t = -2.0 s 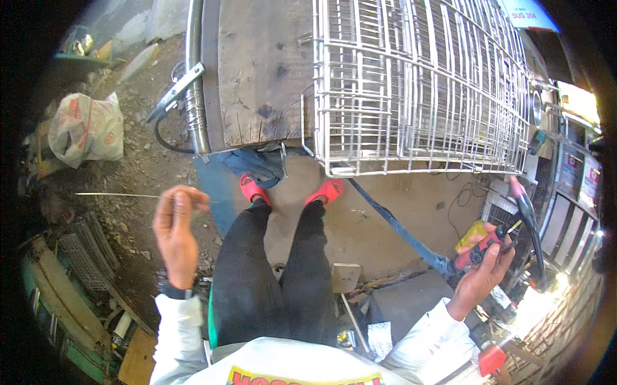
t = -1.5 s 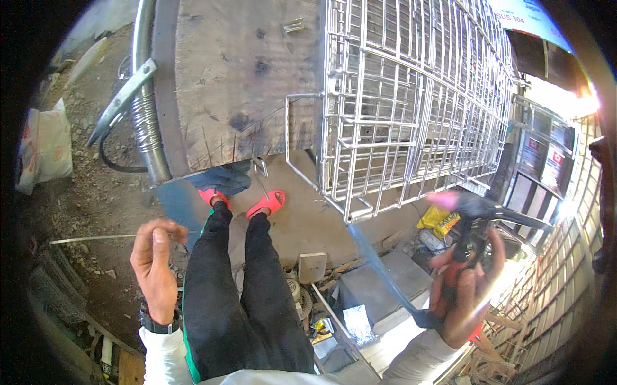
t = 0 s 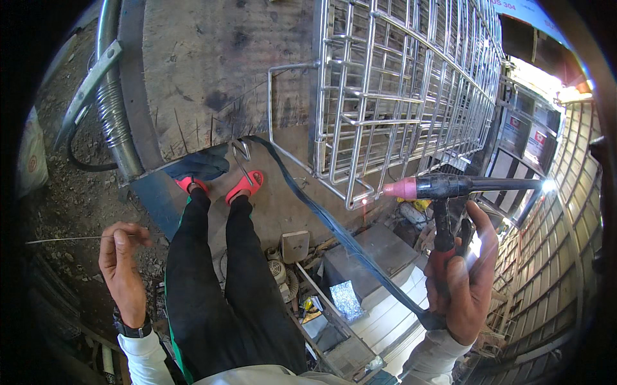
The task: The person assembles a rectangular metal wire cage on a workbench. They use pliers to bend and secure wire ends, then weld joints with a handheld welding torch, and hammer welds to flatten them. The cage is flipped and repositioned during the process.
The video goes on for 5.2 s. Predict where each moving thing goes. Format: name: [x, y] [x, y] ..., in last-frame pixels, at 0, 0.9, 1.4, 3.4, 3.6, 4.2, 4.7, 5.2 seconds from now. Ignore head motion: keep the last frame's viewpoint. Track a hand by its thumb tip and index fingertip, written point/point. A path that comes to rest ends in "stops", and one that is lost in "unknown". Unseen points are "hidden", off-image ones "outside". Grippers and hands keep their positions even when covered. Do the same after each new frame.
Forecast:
welding torch with pink nozzle: [443, 241] [440, 242] [438, 243] [420, 251] [422, 253] [422, 250] [459, 247] [330, 311]
thin metal filler rod: [92, 238] [100, 226] [96, 241] [115, 232] [116, 234] [117, 233] [105, 236] [193, 294]
left hand: [119, 231]/[133, 229] [123, 221]/[141, 219] [123, 225]/[139, 216] [128, 231]/[141, 219] [128, 232]/[141, 220] [131, 231]/[142, 217] [117, 229]/[128, 215] [237, 292]/[250, 272]
right hand: [455, 254]/[471, 208] [445, 261]/[455, 213] [450, 258]/[460, 215] [430, 268]/[442, 222] [435, 267]/[446, 222] [434, 266]/[444, 220] [467, 263]/[460, 228] [317, 337]/[335, 304]

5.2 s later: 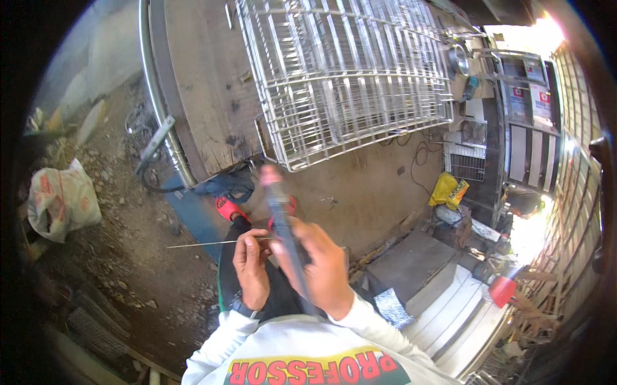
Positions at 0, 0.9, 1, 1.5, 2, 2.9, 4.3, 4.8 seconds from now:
welding torch with pink nozzle: [285, 229] [292, 321] [310, 326] [288, 331] [171, 276] [133, 272] [206, 196] [303, 233]
thin metal filler rod: [220, 243] [285, 333] [301, 331] [292, 339] [168, 297] [128, 281] hidden hidden
dark metal pliers: hidden [429, 75] [429, 78] [480, 91] [412, 154] [319, 189] [420, 174] [438, 77]
left hand: [246, 240]/[257, 231] [272, 294]/[269, 282] [288, 303]/[287, 289] [271, 312]/[272, 299] [171, 263]/[175, 250] [140, 263]/[148, 253] [192, 181]/[208, 176] [264, 222]/[256, 212]
right hand: [282, 250]/[287, 223] [425, 88]/[436, 71] [427, 87]/[434, 72] [478, 100]/[467, 89] [412, 187]/[401, 166] [313, 214]/[316, 208] [414, 184]/[408, 186] [435, 79]/[435, 85]

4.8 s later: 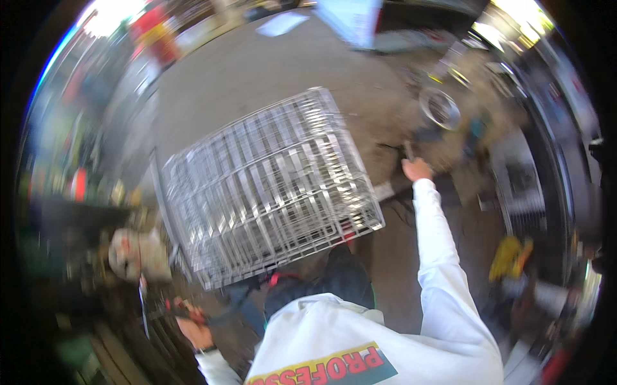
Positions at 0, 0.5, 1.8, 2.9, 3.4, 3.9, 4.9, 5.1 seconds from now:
rectangular metal wire cage: [272, 188] [272, 188] [272, 188] [274, 188] [266, 168] [213, 106] [268, 176] [262, 178]
welding torch with pink nozzle: [172, 308] [153, 322] [177, 206] stops
dark metal pliers: [409, 154] [401, 135] [407, 147] stops
left hand: [171, 301]/[176, 297] [159, 316]/[160, 310] [181, 214]/[183, 218] [251, 111]/[248, 119] [197, 117]/[195, 116] [149, 192]/[171, 177] [315, 229]/[328, 208] [317, 237]/[333, 214]
right hand: [404, 159]/[416, 163] [405, 136]/[419, 131] [360, 282]/[362, 284] [330, 248]/[322, 238] [336, 224]/[324, 216] [277, 1]/[282, 21] [222, 96]/[233, 92] [219, 72]/[206, 71]

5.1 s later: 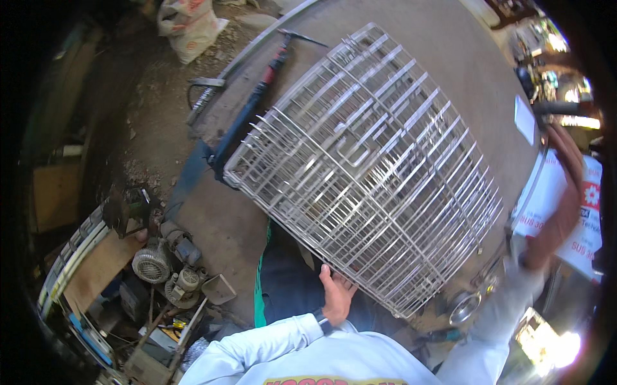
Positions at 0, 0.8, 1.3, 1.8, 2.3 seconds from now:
rectangular metal wire cage: [368, 173] [387, 183] [399, 183] [395, 181] [399, 191]
left hand: [322, 265]/[348, 261] [292, 213]/[302, 211] [296, 199]/[305, 204] [295, 196]/[302, 196] [309, 231]/[308, 227]
right hand: [541, 186]/[541, 154] [366, 286]/[357, 273] [373, 279]/[370, 261] [365, 270]/[362, 262] [330, 270]/[338, 268]

